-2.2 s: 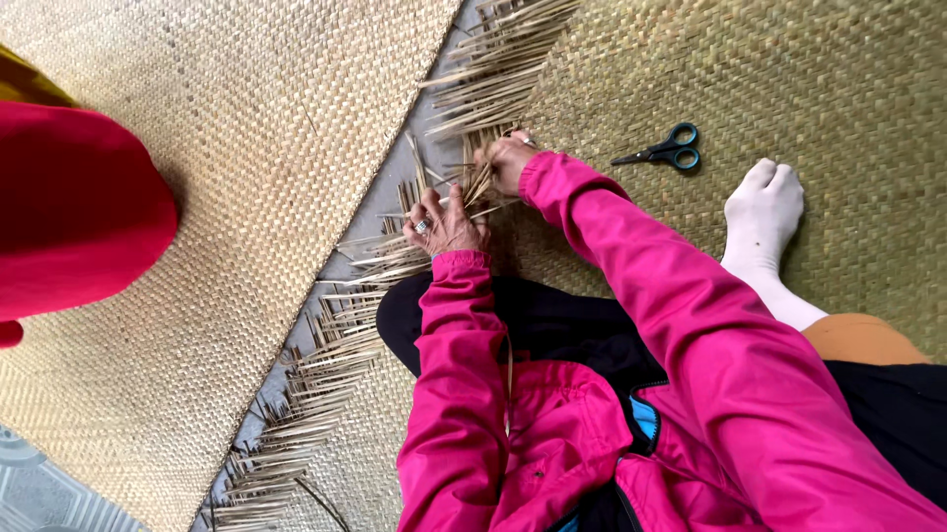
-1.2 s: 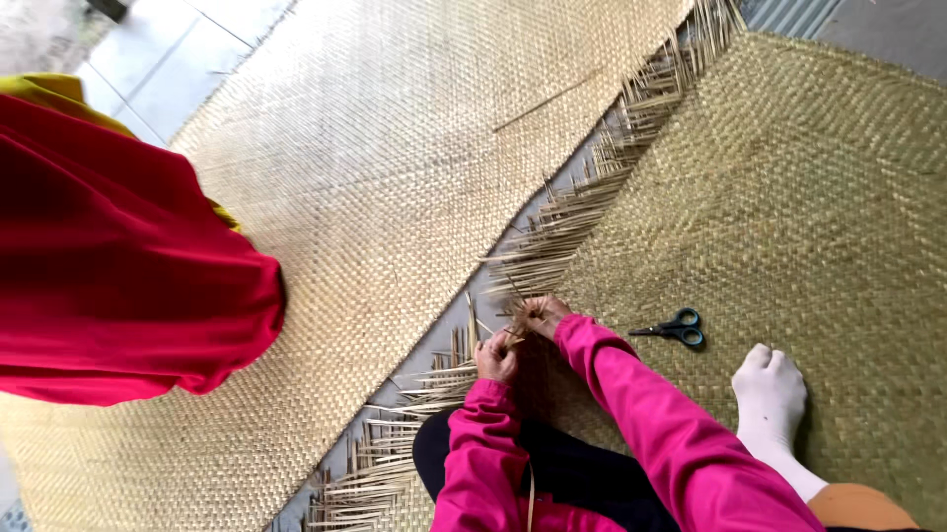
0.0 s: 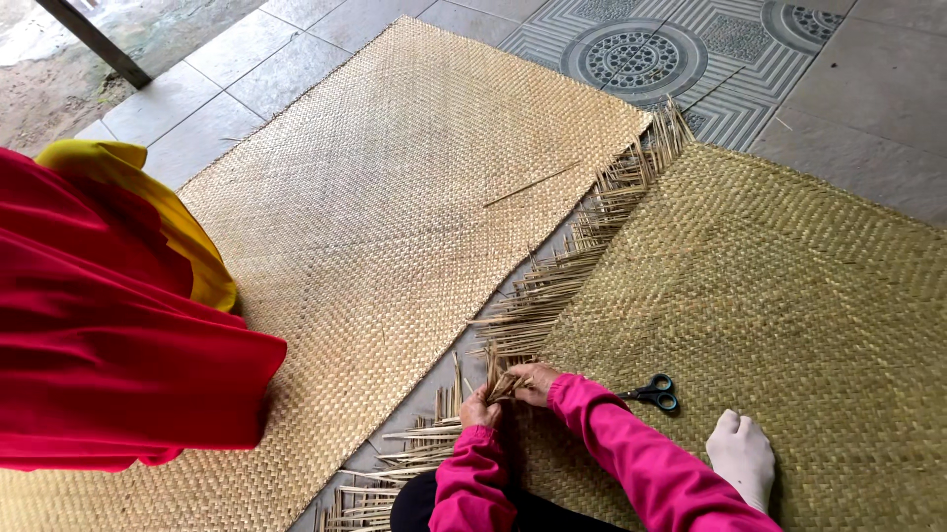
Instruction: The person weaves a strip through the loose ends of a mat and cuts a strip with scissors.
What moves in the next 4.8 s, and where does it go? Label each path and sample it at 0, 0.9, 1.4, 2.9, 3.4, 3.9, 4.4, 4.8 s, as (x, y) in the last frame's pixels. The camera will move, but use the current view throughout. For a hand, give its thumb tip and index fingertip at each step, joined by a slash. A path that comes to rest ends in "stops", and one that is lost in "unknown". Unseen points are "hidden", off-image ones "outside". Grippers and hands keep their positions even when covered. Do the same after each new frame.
left hand: (500, 400)/(500, 385) (488, 393)/(491, 378) (492, 403)/(488, 396) (494, 410)/(486, 392) (505, 395)/(500, 390) (505, 385)/(508, 398) (504, 406)/(493, 389) (505, 380)/(502, 382)
right hand: (508, 392)/(499, 380) (506, 373)/(508, 372) (515, 394)/(504, 388) (511, 379)/(514, 382) (515, 390)/(510, 387) (511, 376)/(516, 378) (512, 367)/(516, 376) (517, 364)/(516, 372)

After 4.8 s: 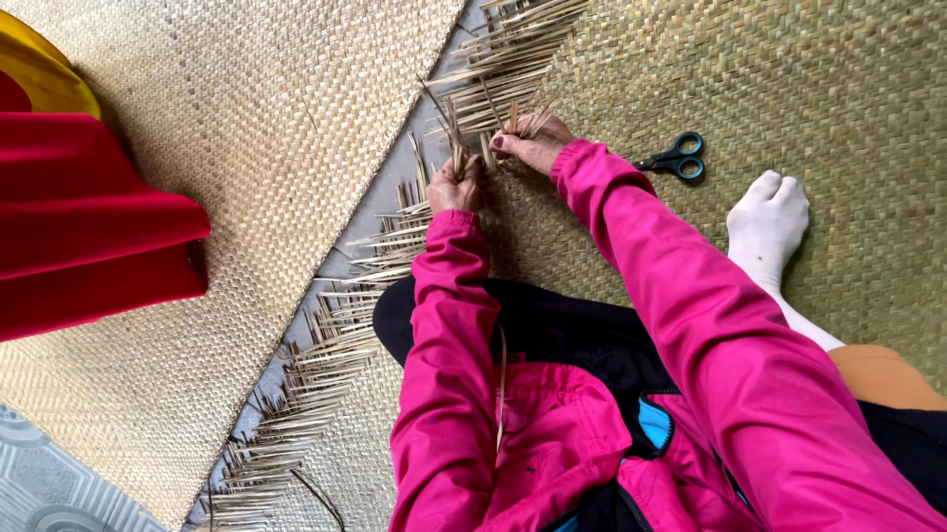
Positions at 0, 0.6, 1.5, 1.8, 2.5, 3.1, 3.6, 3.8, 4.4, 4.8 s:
left hand: (483, 158)/(478, 161) (436, 147)/(384, 141) (486, 181)/(482, 155) (496, 177)/(475, 152) (471, 157)/(472, 150) (478, 165)/(468, 165) (493, 201)/(473, 166) (488, 202)/(468, 168) stops
right hand: (494, 140)/(494, 150) (497, 145)/(497, 157) (476, 136)/(475, 140) (496, 107)/(495, 140) (507, 160)/(494, 152) (493, 151)/(496, 144) (532, 142)/(542, 85) (529, 151)/(541, 94) (527, 149)/(536, 90) (518, 143)/(500, 104)

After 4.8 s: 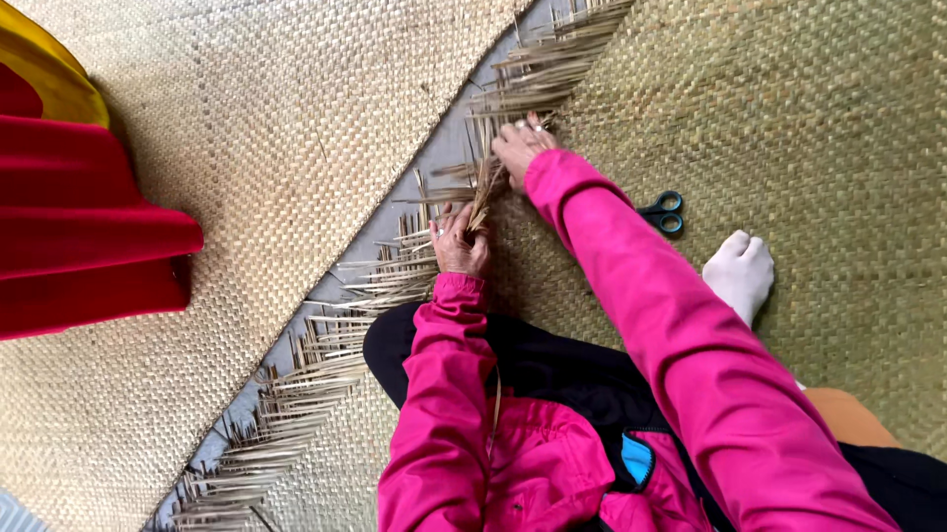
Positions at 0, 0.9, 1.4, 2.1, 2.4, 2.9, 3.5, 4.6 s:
bunch of dried reed strips: (484, 189) (474, 187) (495, 169) (487, 167) (488, 177) (486, 176) (489, 172) (495, 168)
left hand: (482, 230)/(476, 201) (465, 223)/(461, 208) (486, 210)/(465, 199) (475, 213)/(470, 185) (480, 227)/(467, 196) (486, 207)/(471, 206) (501, 201)/(486, 190) (495, 189)/(485, 201)
right hand: (517, 183)/(503, 147) (509, 184)/(489, 172) (494, 185)/(486, 177) (497, 159)/(497, 154) (516, 190)/(497, 182) (493, 185)/(495, 185) (493, 183)/(498, 179) (516, 165)/(517, 161)

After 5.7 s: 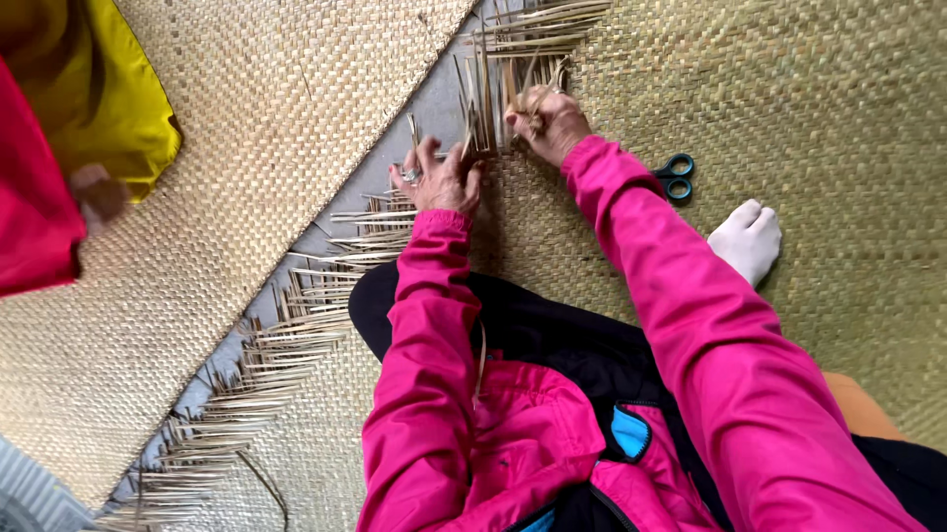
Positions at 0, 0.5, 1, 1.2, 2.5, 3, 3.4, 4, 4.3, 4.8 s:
bunch of dried reed strips: (496, 121) (470, 154) (460, 167) (441, 184) stops
left hand: (478, 171)/(466, 130) (449, 181)/(398, 147) (472, 187)/(466, 176) (469, 200)/(447, 169) (527, 225)/(500, 190) (506, 227)/(494, 195) (498, 228)/(475, 194) (526, 224)/(499, 187) (528, 222)/(503, 185) (535, 233)/(507, 189)
right hand: (510, 115)/(520, 110) (523, 194)/(532, 144) (490, 244)/(491, 195) (486, 247)/(490, 194) (543, 219)/(563, 175) (504, 246)/(467, 242) (461, 311)/(441, 333) (558, 204)/(570, 158) (560, 218)/(580, 169) (565, 217)/(586, 169)

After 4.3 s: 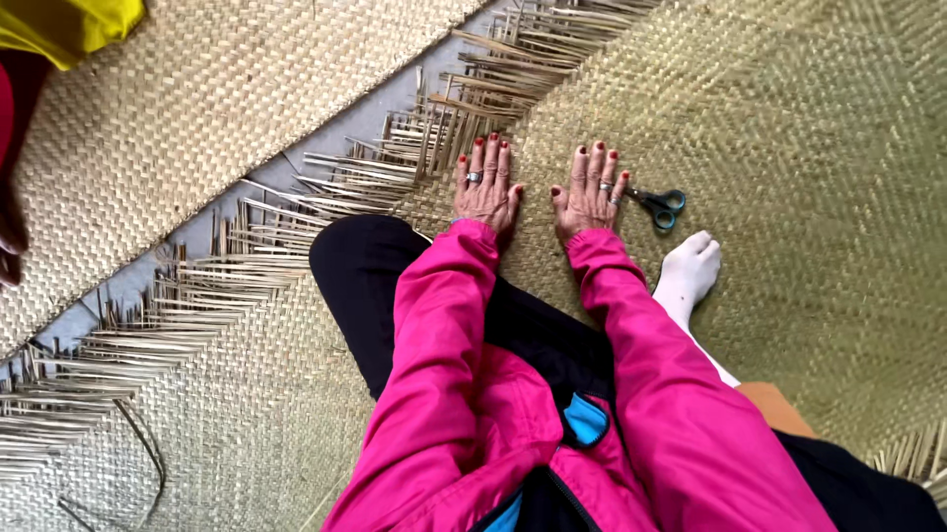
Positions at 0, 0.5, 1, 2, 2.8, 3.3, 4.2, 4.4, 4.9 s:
bunch of dried reed strips: (448, 126) (448, 126) (448, 126) (431, 174) (426, 168) (415, 170) (424, 173) (409, 175) (407, 169)
left hand: (521, 189)/(508, 146) (526, 201)/(510, 151) (501, 246)/(490, 212) (421, 192)/(430, 182) (421, 195)/(425, 168) (403, 197)/(403, 167) (413, 174)/(415, 170) (392, 168)/(391, 168) (379, 173)/(363, 161)
right hand: (554, 189)/(583, 149) (557, 192)/(586, 151) (541, 195)/(569, 153) (456, 229)/(432, 193) (444, 227)/(432, 193) (445, 231)/(431, 193) (450, 211)/(433, 184) (438, 196)/(422, 182) (437, 170)/(433, 164)

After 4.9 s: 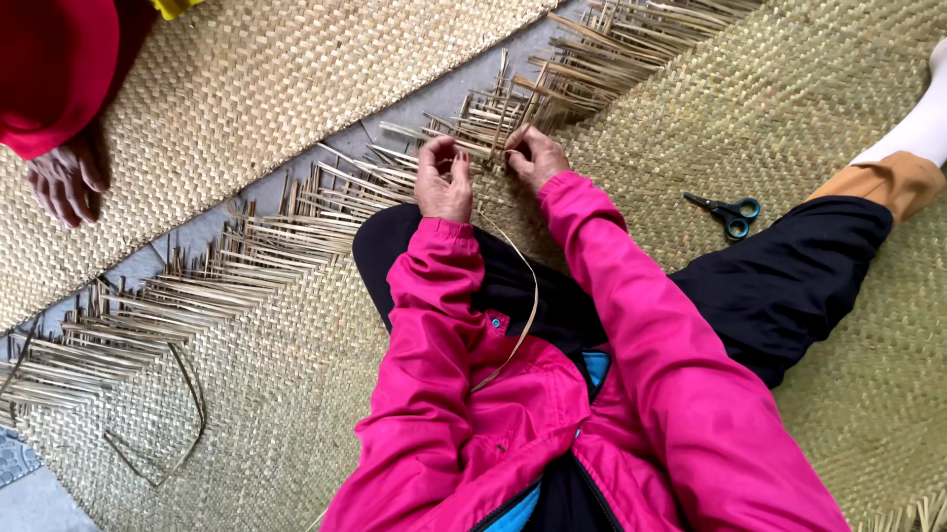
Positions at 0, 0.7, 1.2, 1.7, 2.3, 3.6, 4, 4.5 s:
bunch of dried reed strips: (485, 148) (498, 146) (496, 145) (500, 145) (490, 143) (493, 138) (503, 157) (502, 154)
left hand: (460, 148)/(445, 135) (479, 170)/(474, 154) (473, 173)/(472, 164) (487, 173)/(485, 165) (486, 168)/(479, 167) (504, 158)/(493, 143) (500, 142)/(493, 142) (463, 171)/(478, 150)
right hand: (510, 154)/(507, 147) (510, 149)/(507, 144) (518, 144)/(512, 143) (521, 142)/(515, 139) (506, 152)/(497, 147) (503, 148)/(500, 142) (517, 162)/(515, 163) (529, 146)/(521, 145)

